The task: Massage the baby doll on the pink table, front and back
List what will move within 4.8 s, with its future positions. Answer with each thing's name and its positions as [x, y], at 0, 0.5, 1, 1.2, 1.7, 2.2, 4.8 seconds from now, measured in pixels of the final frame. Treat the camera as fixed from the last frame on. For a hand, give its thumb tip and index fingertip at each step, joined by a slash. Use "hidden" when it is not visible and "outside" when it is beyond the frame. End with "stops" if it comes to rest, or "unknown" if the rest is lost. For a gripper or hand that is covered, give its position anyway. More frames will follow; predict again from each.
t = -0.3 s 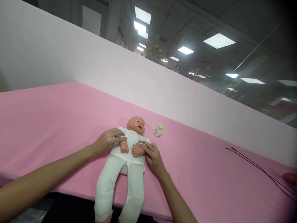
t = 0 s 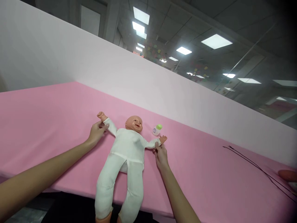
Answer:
left hand: [110, 124]/[109, 125] [116, 136]/[124, 137] [115, 130]/[118, 127] [117, 137]/[124, 138] [103, 120]/[100, 117] [126, 125]/[125, 118] [130, 137]/[129, 134]
right hand: [155, 140]/[155, 140] [143, 148]/[141, 141] [151, 143]/[153, 137] [142, 149]/[140, 143] [166, 140]/[164, 144] [167, 143]/[166, 140] [136, 137]/[136, 139]

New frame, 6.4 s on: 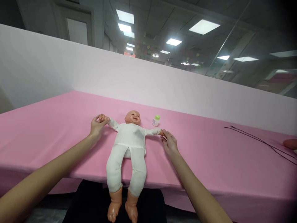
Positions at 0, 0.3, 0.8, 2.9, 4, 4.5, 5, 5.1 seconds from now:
left hand: [110, 119]/[104, 117] [115, 117]/[112, 119] [115, 120]/[114, 118] [116, 131]/[115, 130] [116, 132]/[116, 131] [121, 121]/[119, 127] [116, 131]/[116, 129] [115, 132]/[116, 130]
right hand: [162, 130]/[165, 132] [160, 127]/[160, 129] [154, 127]/[159, 124] [148, 135]/[149, 135] [146, 137]/[146, 135] [147, 127]/[145, 133] [146, 136]/[146, 133] [146, 136]/[146, 135]

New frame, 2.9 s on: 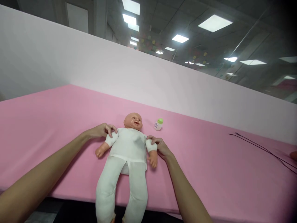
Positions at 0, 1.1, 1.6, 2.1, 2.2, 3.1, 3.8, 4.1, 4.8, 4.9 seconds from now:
left hand: [112, 138]/[111, 136] [112, 139]/[112, 137] [118, 125]/[116, 132] [112, 138]/[112, 135] [111, 139]/[112, 136] [109, 139]/[109, 137] [119, 126]/[115, 131] [111, 137]/[112, 133] [109, 118]/[102, 111] [106, 120]/[100, 113]
right hand: [149, 143]/[151, 143] [147, 146]/[148, 144] [149, 134]/[146, 140] [147, 144]/[147, 141] [147, 144]/[147, 143] [147, 146]/[146, 143] [149, 134]/[145, 138] [146, 143]/[146, 142] [162, 130]/[160, 129] [163, 130]/[161, 132]

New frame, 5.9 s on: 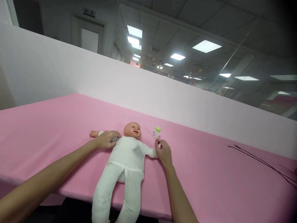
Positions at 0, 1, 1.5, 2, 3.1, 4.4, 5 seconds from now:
baby doll in white outfit: [127, 160] [127, 154] stops
left hand: [115, 141]/[121, 139] [117, 142]/[125, 139] [119, 139]/[123, 140] [113, 139]/[114, 139] [153, 125]/[156, 130] [126, 125]/[133, 129] [129, 141]/[124, 133]
right hand: [156, 143]/[155, 142] [145, 146]/[141, 145] [147, 146]/[140, 142] [148, 148]/[148, 148] [160, 137]/[159, 132] [129, 133]/[133, 126] [132, 139]/[134, 134]

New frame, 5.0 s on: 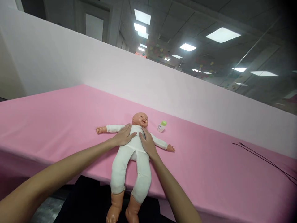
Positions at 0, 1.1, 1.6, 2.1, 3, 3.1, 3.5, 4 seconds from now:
left hand: [137, 133]/[132, 125] [141, 138]/[139, 129] [108, 205]/[115, 199] [105, 196]/[111, 186] unknown
right hand: [140, 132]/[141, 127] [141, 139]/[140, 132] [168, 142]/[169, 151] [174, 138]/[174, 140] [166, 134]/[168, 137] [167, 128]/[167, 131] [149, 130]/[150, 136] [166, 130]/[167, 132]

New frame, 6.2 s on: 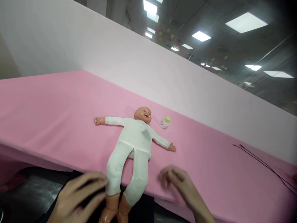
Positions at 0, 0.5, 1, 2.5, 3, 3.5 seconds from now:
left hand: [102, 176]/[109, 170] [109, 125]/[106, 123] [128, 108]/[124, 109] [127, 112]/[125, 116] [135, 123]/[133, 122] [122, 108]/[120, 116]
right hand: [166, 173]/[161, 177] [136, 220]/[123, 196] outside/[176, 198] [159, 162]/[156, 152] [164, 175]/[159, 164] [162, 186]/[157, 171]

